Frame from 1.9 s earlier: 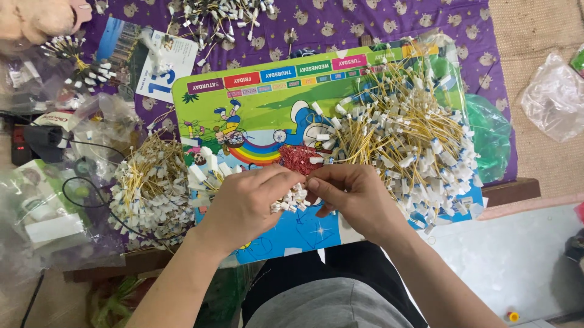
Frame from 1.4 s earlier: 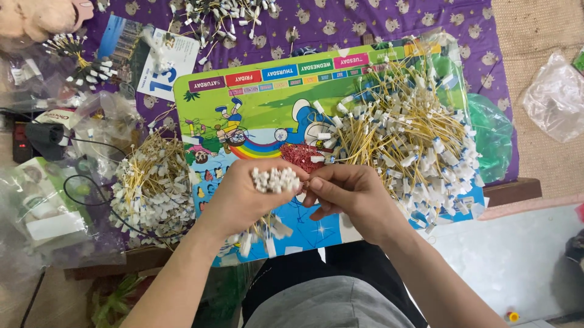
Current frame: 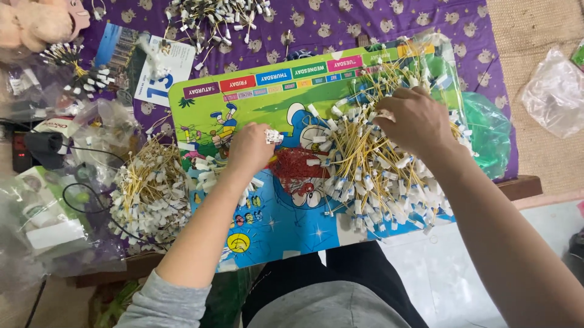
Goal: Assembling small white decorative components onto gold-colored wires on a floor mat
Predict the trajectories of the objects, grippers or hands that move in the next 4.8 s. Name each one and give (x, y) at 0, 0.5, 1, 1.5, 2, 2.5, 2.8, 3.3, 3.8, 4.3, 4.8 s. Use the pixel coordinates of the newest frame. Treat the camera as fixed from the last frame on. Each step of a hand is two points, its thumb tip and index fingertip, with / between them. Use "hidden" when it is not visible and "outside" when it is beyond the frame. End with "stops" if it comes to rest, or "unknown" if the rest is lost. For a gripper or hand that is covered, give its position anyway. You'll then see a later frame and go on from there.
bundle of gold wires with white ends: (243, 159) (245, 154) (259, 184) (259, 186) (256, 186) (263, 203) (272, 202) (238, 169) (238, 160) (264, 178) (257, 179)
gold wire with white ends: hidden (511, 99) (312, 181) (312, 184) (309, 186) (303, 190) (301, 188) hidden hidden hidden hidden
gold wire with white ends: hidden hidden hidden hidden hidden hidden hidden hidden (393, 143) (295, 164) (295, 168)
left hand: (268, 147)/(269, 137) (279, 149)/(273, 141) (290, 165)/(288, 159) (286, 183)/(298, 167) (274, 191)/(298, 175) (288, 201)/(300, 183) (303, 194)/(299, 174) (258, 149)/(251, 140) (273, 154)/(268, 145) (286, 170)/(282, 155) (276, 171)/(288, 156)
right hand: (377, 114)/(378, 110) (506, 102)/(504, 91) (304, 163)/(298, 166) (299, 174)/(294, 173) (306, 177)/(301, 179) (302, 184)/(302, 191) (297, 185)/(296, 192) (343, 118)/(346, 114) (400, 143)/(394, 132) (286, 158)/(281, 162) (296, 161)/(289, 162)

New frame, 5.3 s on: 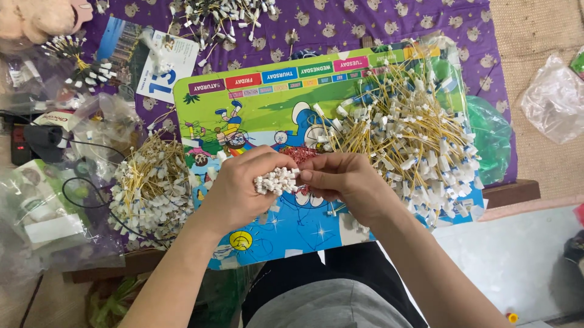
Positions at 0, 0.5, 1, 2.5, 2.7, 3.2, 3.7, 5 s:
bundle of gold wires with white ends: (265, 186) (260, 188) (259, 189) (245, 159) (246, 160) (257, 187) (267, 183) (242, 198)
gold wire with white ends: hidden hidden hidden (339, 157) (304, 165) (293, 168) (304, 169) (274, 173)
left hand: (275, 183)/(294, 169) (280, 185)/(301, 173) (277, 185)/(303, 175) (280, 153)/(280, 139) (275, 148)/(271, 135) (289, 159)/(289, 155) (287, 176)/(297, 160) (270, 179)/(273, 159)
right hand: (301, 177)/(299, 172) (302, 177)/(301, 181) (301, 181)/(305, 184) (368, 152)/(361, 150) (338, 151)/(330, 147) (290, 162)/(286, 164) (303, 165)/(297, 154) (277, 173)/(274, 177)

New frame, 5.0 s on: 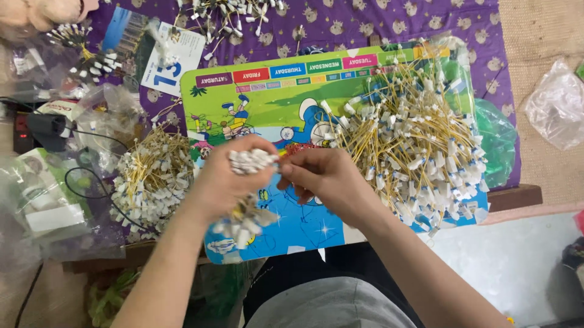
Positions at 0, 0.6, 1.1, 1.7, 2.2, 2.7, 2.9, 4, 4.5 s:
bundle of gold wires with white ends: (246, 193) (230, 169) (244, 154) (245, 158) (243, 155) (259, 189) (240, 162) (288, 224) (287, 214)
gold wire with white ends: hidden hidden (338, 181) (313, 211) (310, 210) (305, 214) (316, 209) (313, 209) hidden
left hand: (275, 175)/(279, 155) (270, 153)/(256, 140) (283, 154)/(283, 149) (277, 151)/(273, 140) (277, 158)/(275, 146) (291, 151)/(272, 165) (268, 155)/(264, 141) (318, 187)/(316, 184) (302, 214)/(327, 193)
right hand: (283, 169)/(280, 174) (276, 174)/(266, 176) (343, 164)/(338, 163) (339, 181)/(332, 178) (330, 182)/(325, 183) (315, 172)/(310, 178) (325, 169)/(323, 176) (317, 184)/(311, 188) (330, 198)/(321, 190)

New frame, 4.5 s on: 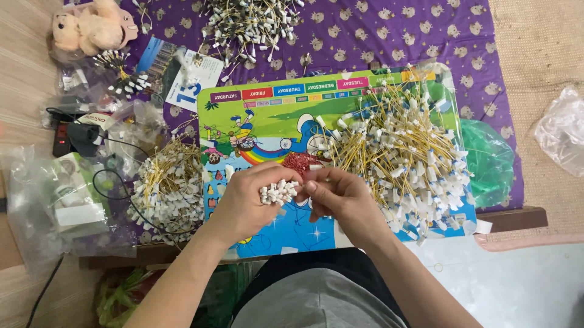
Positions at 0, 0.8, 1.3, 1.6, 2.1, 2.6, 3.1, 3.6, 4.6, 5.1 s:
bundle of gold wires with white ends: (268, 195) (277, 218) (242, 202) (252, 178) (255, 173) (280, 198) (278, 198) (276, 201) (279, 217) (270, 223)
gold wire with white ends: hidden hidden hidden (428, 145) (341, 171) (312, 185) (315, 194) (312, 190) hidden hidden
left hand: (282, 197)/(301, 179) (306, 201)/(305, 186) (265, 170)/(260, 172) (276, 159)/(278, 157) (285, 165)/(278, 157) (306, 187)/(310, 175) (308, 199)/(316, 186) (300, 200)/(311, 186) (310, 200)/(302, 188) (299, 197)/(298, 189)
right hand: (306, 185)/(301, 181) (304, 198)/(298, 200) (392, 146)/(393, 149) (432, 131)/(432, 120) (360, 172)/(349, 167) (313, 180)/(306, 184) (316, 195)/(315, 170) (313, 188)/(309, 197) (304, 197)/(300, 199) (305, 196)/(300, 203)

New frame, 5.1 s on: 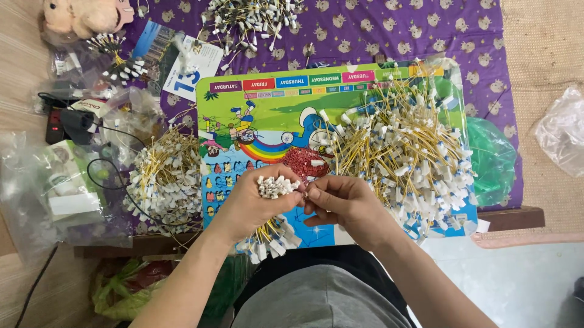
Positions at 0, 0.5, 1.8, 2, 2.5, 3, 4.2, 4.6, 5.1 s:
bundle of gold wires with white ends: (271, 219) (278, 208) (237, 193) (238, 166) (240, 157) stops
gold wire with white ends: hidden hidden hidden (429, 141) (418, 187) (373, 202) (337, 198) (336, 196) (331, 203)
left hand: (303, 194)/(302, 186) (297, 204)/(304, 190) (254, 163)/(242, 168) (250, 137)/(240, 130) (266, 134)/(267, 126) (318, 190)/(319, 196) (339, 192)/(335, 193) (336, 190)/(341, 193) (333, 192)/(338, 194)
right hand: (308, 193)/(303, 199) (311, 191)/(308, 201) (401, 138)/(404, 138) (420, 134)/(421, 130) (433, 184)/(431, 175) (408, 194)/(400, 193) (340, 192)/(333, 195) (340, 188)/(332, 191) (339, 194)/(334, 198)

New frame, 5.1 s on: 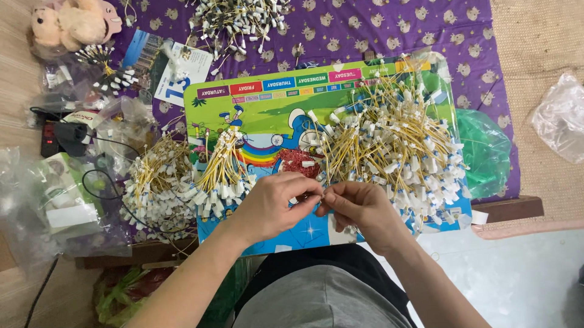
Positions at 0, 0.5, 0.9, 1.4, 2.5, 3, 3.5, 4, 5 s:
gold wire with white ends: (318, 206) (314, 207) (285, 193) hidden (316, 206) (306, 208) (306, 212) (301, 218) (252, 210)
gold wire with white ends: hidden hidden hidden (426, 148) (351, 196) (346, 195) (343, 197) (338, 195) (309, 216)
left hand: (318, 195)/(323, 196) (317, 200)/(320, 193) (299, 200)/(296, 204) (315, 190)/(314, 187) (345, 178)/(349, 168) (333, 176)/(343, 170) (334, 181)/(342, 174) (331, 185)/(340, 180) (267, 184)/(272, 189)
right hand: (325, 197)/(321, 200) (319, 196)/(317, 201) (425, 148)/(431, 132) (430, 150)/(422, 144) (365, 179)/(356, 171) (350, 176)/(342, 177) (345, 184)/(337, 184) (340, 183)/(334, 188) (305, 185)/(311, 184)

